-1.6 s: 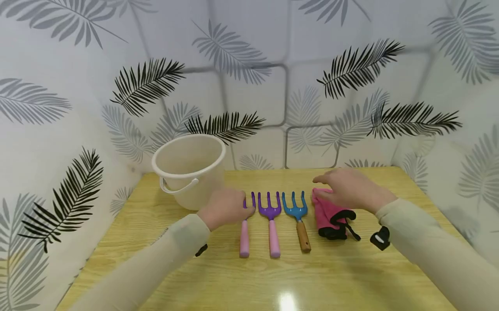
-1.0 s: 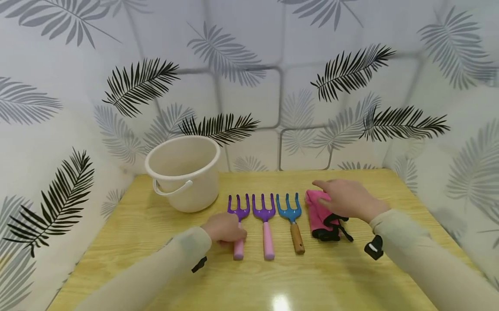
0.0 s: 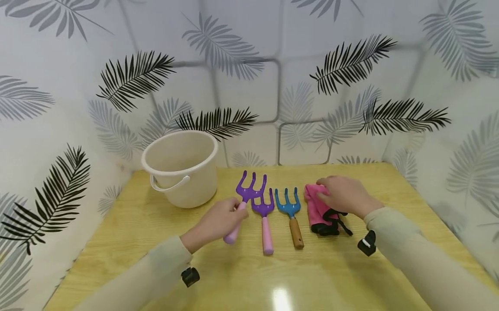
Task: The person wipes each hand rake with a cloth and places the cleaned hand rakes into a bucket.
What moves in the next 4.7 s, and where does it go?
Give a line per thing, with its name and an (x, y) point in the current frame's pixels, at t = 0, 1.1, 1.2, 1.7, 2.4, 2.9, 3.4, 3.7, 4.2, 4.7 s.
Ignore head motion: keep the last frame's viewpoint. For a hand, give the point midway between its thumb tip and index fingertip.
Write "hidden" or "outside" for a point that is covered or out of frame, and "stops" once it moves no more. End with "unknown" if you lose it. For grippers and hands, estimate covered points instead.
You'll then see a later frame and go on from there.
purple hand rake with pink handle: (243, 205) (249, 219) (250, 219) (253, 223) (256, 226) (255, 222) (254, 223) (253, 221) (254, 223) (249, 222)
pink cloth with black trim: (321, 210) (314, 198) (302, 199) (273, 216) (268, 215) (269, 209) (273, 207) (269, 214) (279, 210) (272, 216)
left hand: (247, 209) (254, 219) (256, 220) (258, 226) (260, 227) (260, 224) (259, 224) (259, 221) (260, 222) (256, 219)
right hand: (313, 187) (298, 181) (289, 186) (263, 210) (270, 209) (271, 205) (274, 204) (270, 208) (281, 209) (275, 209)

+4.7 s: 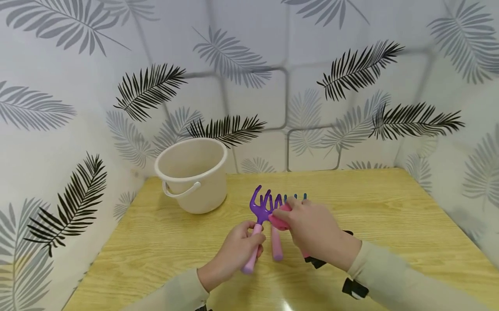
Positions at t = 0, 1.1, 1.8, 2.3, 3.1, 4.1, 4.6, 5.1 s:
purple hand rake with pink handle: (258, 226) (262, 232) (263, 231) (264, 232) (272, 234) (265, 231) stops
pink cloth with black trim: (281, 220) (274, 219) (283, 195) (272, 217) (284, 188) (272, 221) (276, 203) (275, 197)
left hand: (264, 224) (269, 232) (269, 232) (270, 233) (276, 240) (270, 231) (271, 229) (271, 227)
right hand: (284, 214) (277, 214) (276, 202) (273, 211) (275, 198) (275, 215) (277, 200) (274, 200)

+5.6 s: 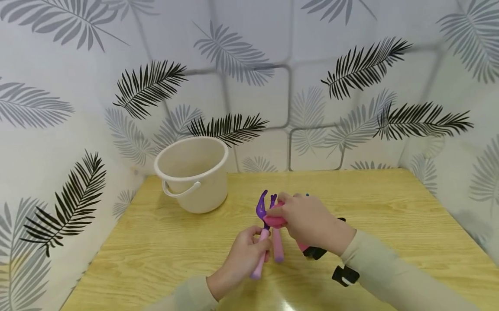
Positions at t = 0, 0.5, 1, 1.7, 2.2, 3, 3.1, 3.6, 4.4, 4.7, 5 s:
purple hand rake with pink handle: (265, 231) (268, 232) (270, 233) (270, 233) (275, 235) (269, 235) stops
pink cloth with black trim: (277, 219) (275, 223) (270, 214) (272, 218) (275, 218) (288, 217) (288, 218) (293, 214) (279, 214) (281, 203) (276, 212)
left hand: (272, 230) (274, 231) (276, 234) (277, 232) (282, 235) (277, 234) stops
right hand: (278, 213) (280, 218) (273, 209) (274, 214) (277, 213) (289, 212) (288, 212) (291, 209) (281, 209) (283, 199) (277, 206)

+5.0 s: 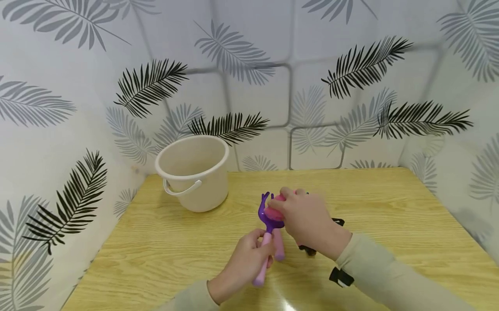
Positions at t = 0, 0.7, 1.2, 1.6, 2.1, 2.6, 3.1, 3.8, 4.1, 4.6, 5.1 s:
pink cloth with black trim: (276, 211) (268, 206) (270, 192) (268, 218) (277, 200) (274, 217) (283, 216) (290, 207) (282, 224) (278, 226) (277, 217)
right hand: (277, 204) (270, 201) (273, 195) (269, 214) (278, 200) (274, 211) (283, 209) (292, 203) (283, 218) (284, 220) (279, 214)

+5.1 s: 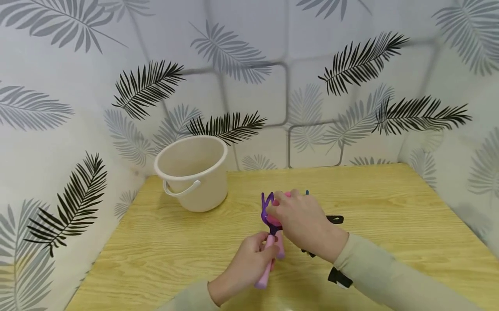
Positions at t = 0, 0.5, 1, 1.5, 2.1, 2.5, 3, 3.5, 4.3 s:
pink cloth with black trim: (275, 216) (282, 223) (272, 218) (273, 219) (283, 221) (279, 207) (281, 220) (278, 231) (281, 226)
right hand: (277, 213) (283, 218) (273, 212) (276, 209) (284, 215) (283, 204) (281, 215) (280, 223) (283, 219)

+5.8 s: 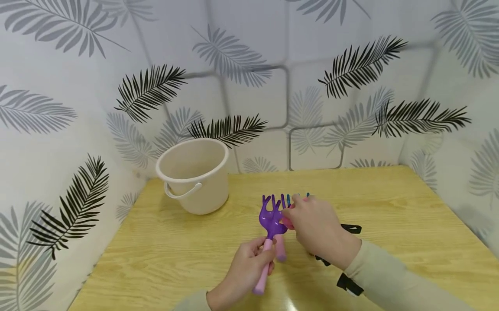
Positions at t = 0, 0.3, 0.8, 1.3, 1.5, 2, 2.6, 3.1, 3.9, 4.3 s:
pink cloth with black trim: (288, 220) (279, 229) (282, 218) (291, 197) (280, 212) (274, 213) (275, 212) (285, 230) (284, 238) (283, 233)
left hand: (277, 237) (279, 241) (279, 241) (279, 238) (279, 240) (283, 244) (284, 243) (278, 237) (283, 244) (284, 244)
right hand: (287, 216) (282, 223) (284, 210) (288, 202) (283, 210) (275, 207) (281, 208) (288, 225) (287, 229) (285, 225)

